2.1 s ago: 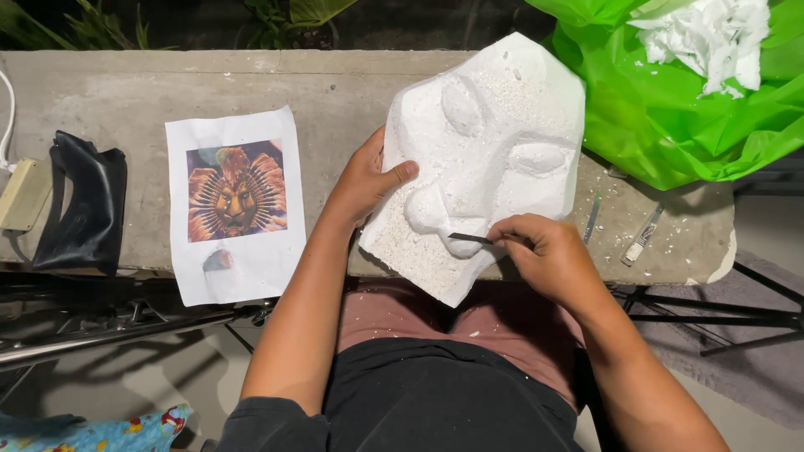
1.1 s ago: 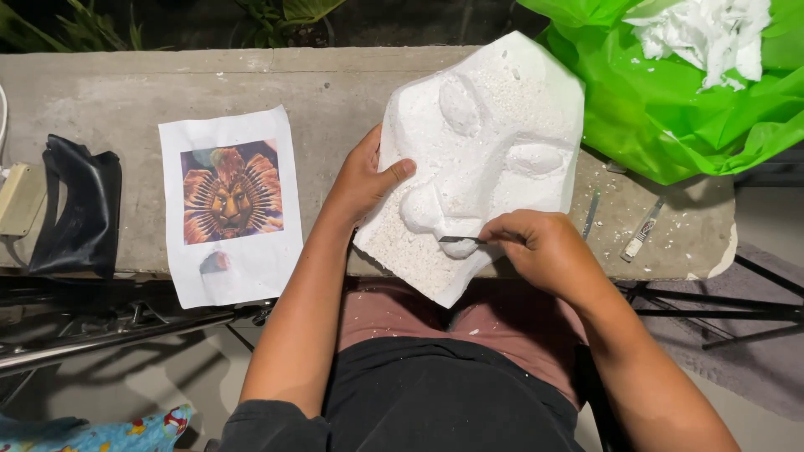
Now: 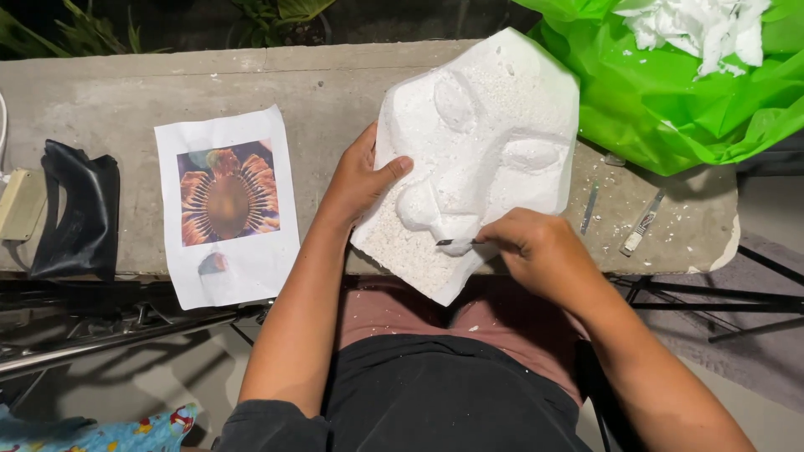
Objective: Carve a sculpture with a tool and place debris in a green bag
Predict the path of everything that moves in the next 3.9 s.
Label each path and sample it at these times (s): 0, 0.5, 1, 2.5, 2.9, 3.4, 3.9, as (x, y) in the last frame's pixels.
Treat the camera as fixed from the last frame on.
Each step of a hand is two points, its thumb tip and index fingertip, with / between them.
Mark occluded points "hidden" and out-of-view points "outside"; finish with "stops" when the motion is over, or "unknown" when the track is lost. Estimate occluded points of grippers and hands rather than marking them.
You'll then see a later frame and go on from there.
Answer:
white foam lion mask: (471, 159) (470, 159) (470, 160) (472, 158) (472, 162) (472, 159) (489, 161)
thin dark cutter blade: (457, 241) (462, 243) (455, 247) (465, 252) (462, 249) (465, 250) (565, 175)
left hand: (415, 158)/(392, 111) (412, 157)/(390, 113) (413, 156)/(390, 112) (416, 155)/(387, 113) (409, 160)/(377, 123) (448, 263)/(453, 263) (448, 175)/(448, 164)
right hand: (500, 239)/(477, 237) (502, 238)/(485, 242) (494, 244)/(478, 248) (496, 251)/(485, 254) (498, 252)/(485, 257) (498, 255)/(487, 257) (585, 201)/(584, 185)

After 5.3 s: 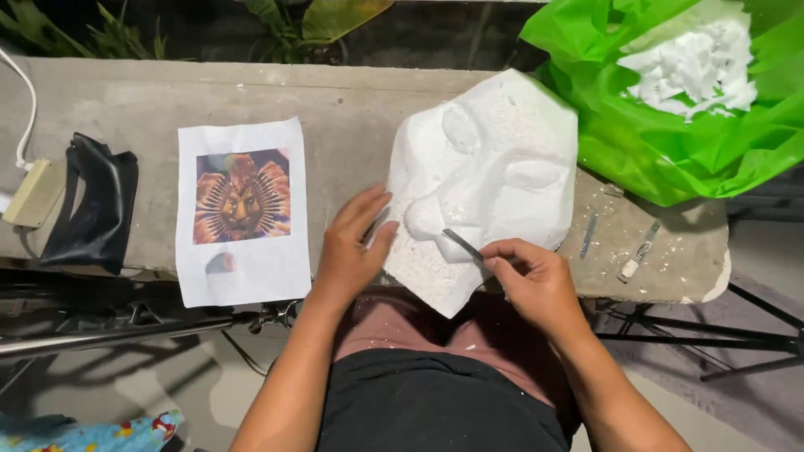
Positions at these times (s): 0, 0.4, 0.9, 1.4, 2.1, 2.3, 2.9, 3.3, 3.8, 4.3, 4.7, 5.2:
thin dark cutter blade: (464, 244) (461, 243) (458, 244) (460, 247) (455, 252) (454, 254) (451, 259) (450, 260) (450, 261) (452, 264) (452, 270) (518, 232)
left hand: (395, 224)/(391, 196) (403, 232)/(400, 209) (403, 232)/(400, 209) (404, 233)/(401, 209) (404, 232)/(401, 208) (404, 232)/(401, 207) (405, 232)/(402, 207) (406, 232)/(403, 208) (406, 233)/(403, 209) (400, 230)/(399, 211) (446, 278)/(447, 248) (455, 284)/(453, 274)
right hand: (489, 263)/(481, 254) (489, 260)/(480, 249) (485, 258)/(477, 248) (494, 258)/(482, 251) (484, 262)/(472, 257) (485, 263)/(472, 259) (483, 272)/(468, 270) (479, 273)/(465, 273) (479, 272)/(466, 272) (474, 280)/(463, 277) (470, 282)/(462, 278) (545, 258)/(533, 247)

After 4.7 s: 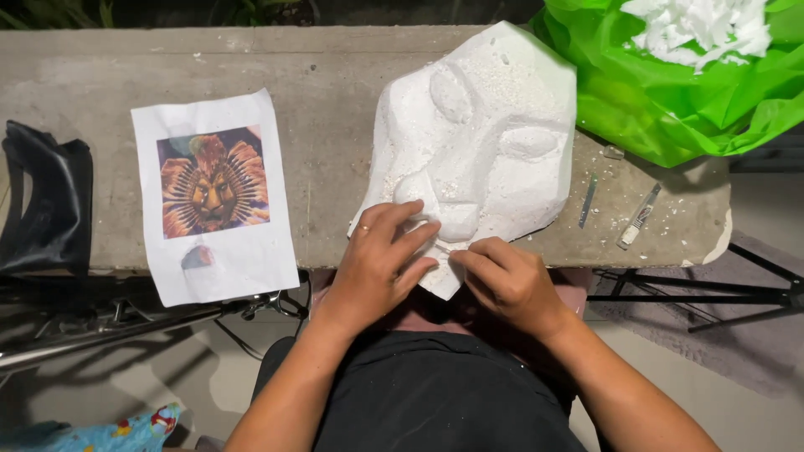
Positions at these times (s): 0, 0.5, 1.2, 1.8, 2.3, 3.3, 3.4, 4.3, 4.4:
white foam lion mask: (471, 153) (469, 161) (456, 173) (456, 173) (472, 157) (431, 176) stops
thin dark cutter blade: (445, 250) (513, 206) (567, 187) (537, 189) (552, 181) (529, 140) (529, 156) (487, 222) (487, 224)
left hand: (439, 259)/(438, 227) (449, 265)/(445, 254) (669, 7)/(668, 13) (475, 109)/(515, 59) (377, 192)/(362, 160) (382, 257)/(369, 228) (382, 256)/(372, 228) (431, 245)/(424, 217) (418, 238)/(421, 213)
right hand: (464, 261)/(455, 257) (543, 232)/(530, 221) (582, 213)/(574, 205) (553, 218)/(548, 199) (566, 206)/(563, 196) (546, 165)/(541, 155) (548, 180)/(542, 169) (506, 258)/(499, 238) (508, 260)/(499, 242)

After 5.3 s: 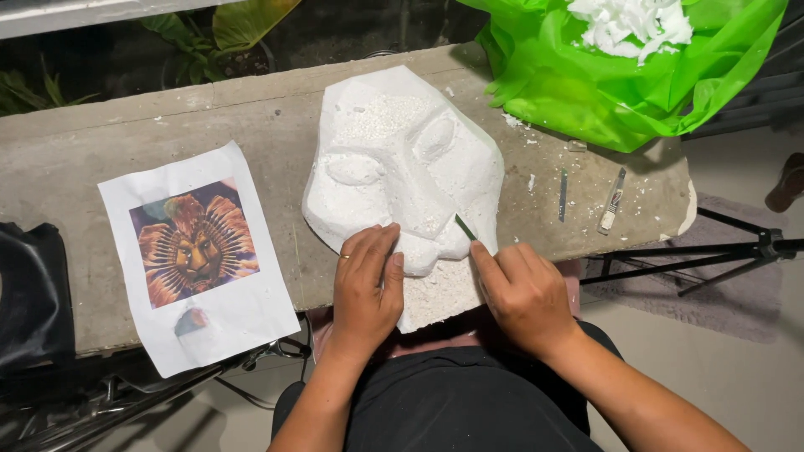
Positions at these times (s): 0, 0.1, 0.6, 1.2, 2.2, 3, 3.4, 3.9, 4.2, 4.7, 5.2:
thin dark cutter blade: (465, 229) (466, 231) (466, 227) (469, 228) (472, 221) (478, 235) (478, 242) (477, 243) (478, 241) stops
right hand: (491, 262)/(478, 249) (494, 263)/(479, 250) (494, 258)/(480, 248) (491, 259)/(483, 250) (496, 252)/(485, 241) (493, 272)/(482, 257) (485, 277)/(477, 264) (481, 277)/(474, 266) (483, 274)/(476, 267) (483, 270)/(479, 264) (482, 268)/(477, 257)

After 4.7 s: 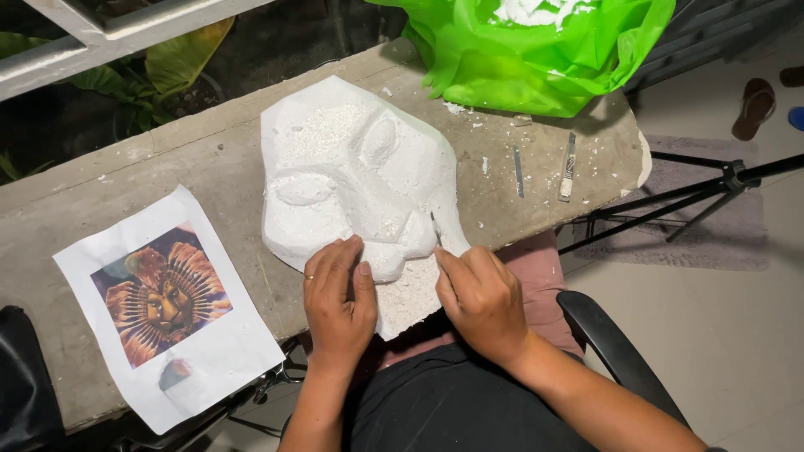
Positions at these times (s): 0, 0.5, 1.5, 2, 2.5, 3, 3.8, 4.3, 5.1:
thin dark cutter blade: (436, 230) (439, 230) (457, 246) (470, 203) (538, 148) (576, 123) (509, 170) (485, 185) (489, 181)
left hand: (362, 263)/(360, 242) (360, 261)/(360, 241) (362, 260)/(360, 241) (414, 227)/(410, 205) (507, 138)/(519, 132) outside (303, 233)/(296, 211) (334, 276)/(315, 246) (432, 245)/(428, 235)
right hand: (446, 263)/(442, 257) (446, 261)/(439, 251) (466, 261)/(460, 251) (489, 223)/(478, 207) (577, 158)/(553, 140) (606, 146)/(590, 131) (514, 202)/(519, 205) (491, 218)/(489, 220) (477, 220)/(474, 218)

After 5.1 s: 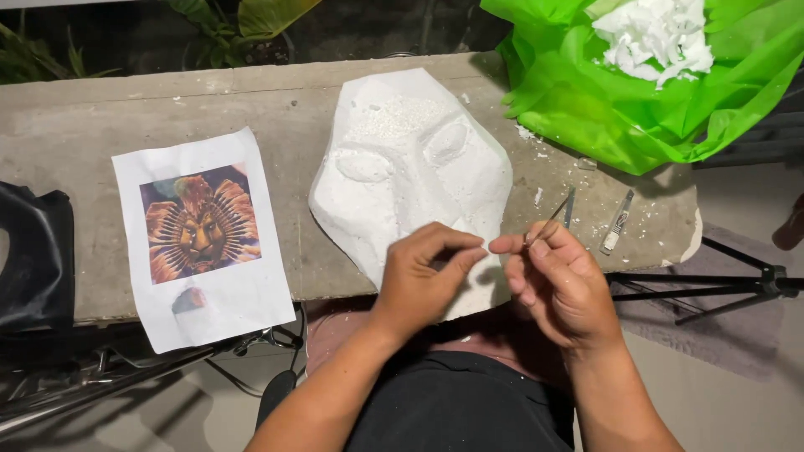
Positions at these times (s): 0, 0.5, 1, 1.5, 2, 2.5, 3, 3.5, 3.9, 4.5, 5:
thin dark cutter blade: (558, 211) (608, 204) (508, 179) (531, 173) (440, 222) (426, 237) (404, 242) (401, 245) (404, 249) (402, 255) (396, 261)
left hand: (487, 255)/(486, 244) (574, 86)/outside (319, 214)/(288, 192) (340, 181)/(315, 155) (352, 202)/(331, 172) (356, 204)/(334, 172) (356, 205)/(347, 172) stops
right hand: (535, 245)/(530, 242) (587, 235)/(593, 236) (516, 196)/(515, 194) (533, 198)/(534, 194) (465, 235)/(464, 235) (452, 250)/(451, 240) (432, 246)/(425, 242) (430, 251)/(423, 250) (435, 252)/(428, 255) (434, 259)/(429, 262) (431, 270)/(419, 267)

